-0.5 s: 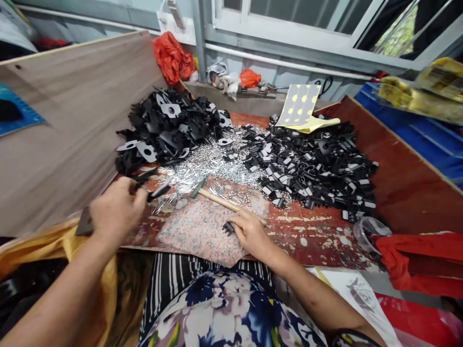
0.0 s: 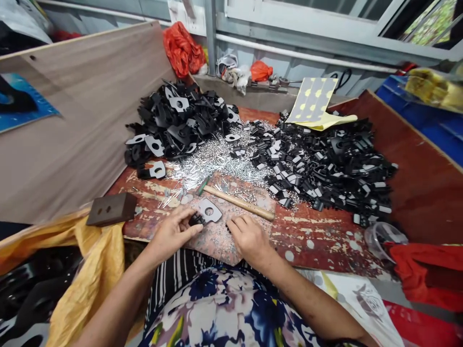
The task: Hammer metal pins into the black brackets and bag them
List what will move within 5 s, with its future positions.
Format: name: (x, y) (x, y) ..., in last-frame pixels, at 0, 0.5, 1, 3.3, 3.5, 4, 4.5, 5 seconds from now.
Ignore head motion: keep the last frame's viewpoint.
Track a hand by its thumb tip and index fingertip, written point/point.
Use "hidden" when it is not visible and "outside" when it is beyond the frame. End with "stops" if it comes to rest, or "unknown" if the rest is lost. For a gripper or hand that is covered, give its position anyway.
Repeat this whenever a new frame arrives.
wooden-handled hammer: (234, 200) (234, 200) (234, 200) (234, 200) (220, 227) (201, 213) stops
black bracket with grey pad: (206, 212) (223, 223) (222, 228) (192, 223) (179, 238) (189, 234) (193, 230) (179, 251)
small black plastic clip: (229, 227) (227, 229) (223, 236) hidden hidden (178, 248) (187, 246) (175, 258)
left hand: (202, 224)/(200, 217) (224, 234)/(226, 236) (222, 235)/(224, 242) (206, 236)/(199, 243) (187, 248)/(185, 254) (171, 236)/(181, 239) (185, 230)/(194, 235) (183, 261)/(176, 255)
right hand: (233, 231)/(225, 223) (235, 220)/(226, 219) (227, 231)/(215, 228) unknown

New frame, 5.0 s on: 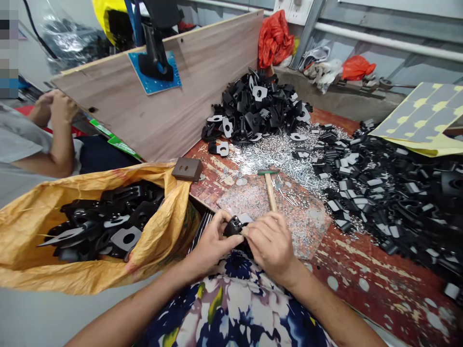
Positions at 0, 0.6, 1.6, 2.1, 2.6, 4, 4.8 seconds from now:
wooden-handled hammer: (273, 202) (283, 202) (264, 211) (271, 208) (293, 212) stops
black bracket with grey pad: (237, 225) (222, 209) (201, 214) hidden hidden hidden hidden
black bracket with grey pad: (220, 148) (220, 148) (220, 148) (220, 148) (223, 146) (292, 222) (274, 219)
small black plastic clip: hidden hidden hidden hidden (352, 196) (295, 232) (271, 227)
left hand: (242, 234)/(232, 226) (221, 202)/(224, 212) (186, 198)/(193, 198) (190, 157)/(186, 151) (229, 149)/(219, 150) (296, 231)/(290, 234) (273, 228)/(267, 232)
right hand: (253, 232)/(243, 234) (293, 224)/(291, 210) (283, 229)/(278, 213) (282, 226)/(274, 212) (350, 205)/(338, 195) (306, 227)/(298, 220) (310, 198)/(303, 200)

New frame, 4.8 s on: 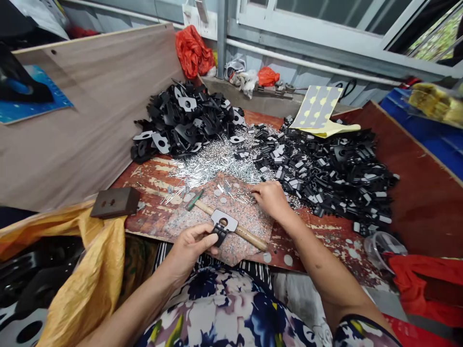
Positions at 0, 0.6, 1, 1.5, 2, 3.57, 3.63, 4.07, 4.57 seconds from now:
wooden-handled hammer: (228, 226) (228, 226) (228, 226) (228, 226) (228, 226) (207, 235) (211, 233) (249, 208) (221, 220)
black bracket with grey pad: (223, 225) (217, 220) (207, 220) (199, 220) (194, 218) (175, 239) (176, 239) (170, 240) hidden
small black plastic clip: (219, 234) (215, 232) (207, 233) (190, 233) (190, 233) hidden hidden hidden hidden
left hand: (219, 236)/(218, 240) (217, 226)/(207, 241) (206, 228)/(198, 244) (192, 226)/(186, 237) (190, 217)/(194, 225) (169, 231)/(180, 241) (169, 231)/(181, 239) (161, 234)/(173, 237) unknown
right hand: (255, 192)/(251, 195) (222, 225)/(219, 228) (216, 224)/(212, 227) (231, 192)/(228, 195) (200, 225)/(197, 230) (231, 244)/(216, 228) (232, 244)/(219, 226) (261, 226)/(256, 208) (233, 227)/(226, 215)

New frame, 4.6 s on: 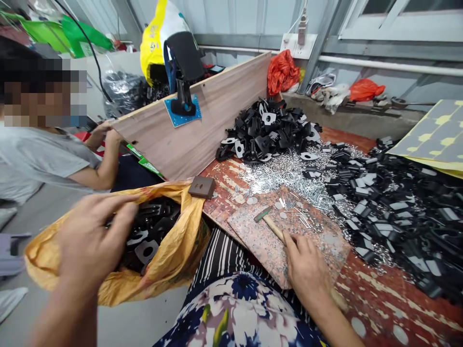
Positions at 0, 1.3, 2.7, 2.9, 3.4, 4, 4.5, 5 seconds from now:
wooden-handled hammer: (282, 236) (309, 242) stops
black plastic bracket: hidden (263, 171) (298, 241) (293, 243) (280, 230) (281, 233) (290, 239) (265, 235)
small black plastic clip: hidden hidden (295, 253) (291, 254) (275, 237) (276, 242) (266, 241) (257, 240)
right hand: (291, 249)/(285, 233) (320, 240)/(312, 229) (304, 253)/(292, 240) (300, 260)/(287, 245) (328, 247)/(323, 245) (322, 229)/(320, 231) (298, 266)/(287, 245) (285, 232)/(280, 236)

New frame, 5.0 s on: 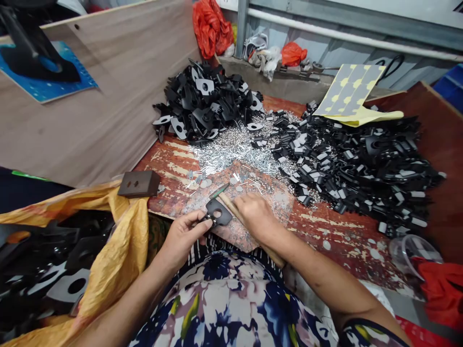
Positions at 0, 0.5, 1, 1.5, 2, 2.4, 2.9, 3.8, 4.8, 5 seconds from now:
wooden-handled hammer: (240, 218) (240, 218) hidden hidden hidden hidden (244, 212) (236, 210) (254, 212) (254, 212)
black plastic bracket: (218, 213) (212, 207) (213, 202) (210, 197) (216, 199) (208, 206) (195, 223) (193, 229) hidden hidden
small black plastic clip: (210, 221) (203, 219) (205, 217) (204, 210) (202, 213) (202, 215) hidden hidden hidden hidden
left hand: (214, 221)/(206, 232) (202, 204)/(207, 214) (208, 205)/(211, 213) (202, 197)/(207, 204) (212, 206)/(210, 215) (210, 221)/(202, 219) (190, 217)/(199, 218) (183, 214)/(193, 214) (211, 206)/(214, 214) (207, 209)/(211, 215)
right hand: (241, 203)/(237, 208) (240, 204)/(225, 205) (214, 220)/(209, 222) (225, 207)/(210, 207) (213, 224)/(208, 224) (209, 224)/(206, 226) (251, 219)/(253, 217) (235, 226)/(229, 211) (247, 125)/(251, 121) (256, 127)/(256, 127)

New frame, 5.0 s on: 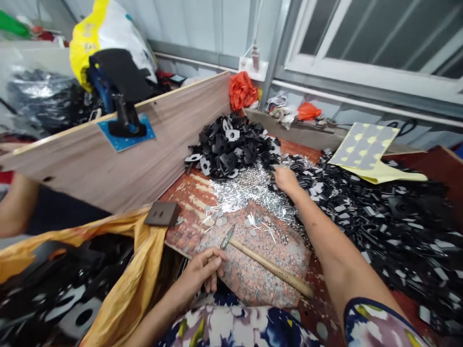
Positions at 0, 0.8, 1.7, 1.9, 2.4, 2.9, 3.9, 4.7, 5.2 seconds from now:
black bracket with grey pad: (275, 171) (281, 236) (244, 252) (242, 260) (252, 251) (253, 256) (249, 263) (244, 262) (235, 253)
small black plastic clip: hidden hidden (274, 188) (273, 189) (270, 220) (250, 266) (246, 271) (236, 271) (224, 263)
left hand: (221, 260)/(222, 264) (219, 200)/(216, 191) (234, 248)/(238, 247) (231, 258)/(233, 259) (246, 259)/(243, 262) (251, 264)/(250, 269) (248, 272)/(242, 279) (240, 269)/(228, 281) (222, 247)/(227, 256)
right hand: (272, 173)/(272, 173) (290, 250)/(284, 238) (283, 200)/(268, 195) (276, 190)/(268, 189) (273, 220)/(265, 218) (256, 264)/(245, 257) (286, 233)/(278, 229) (261, 235)/(255, 235) (269, 226)/(263, 224)

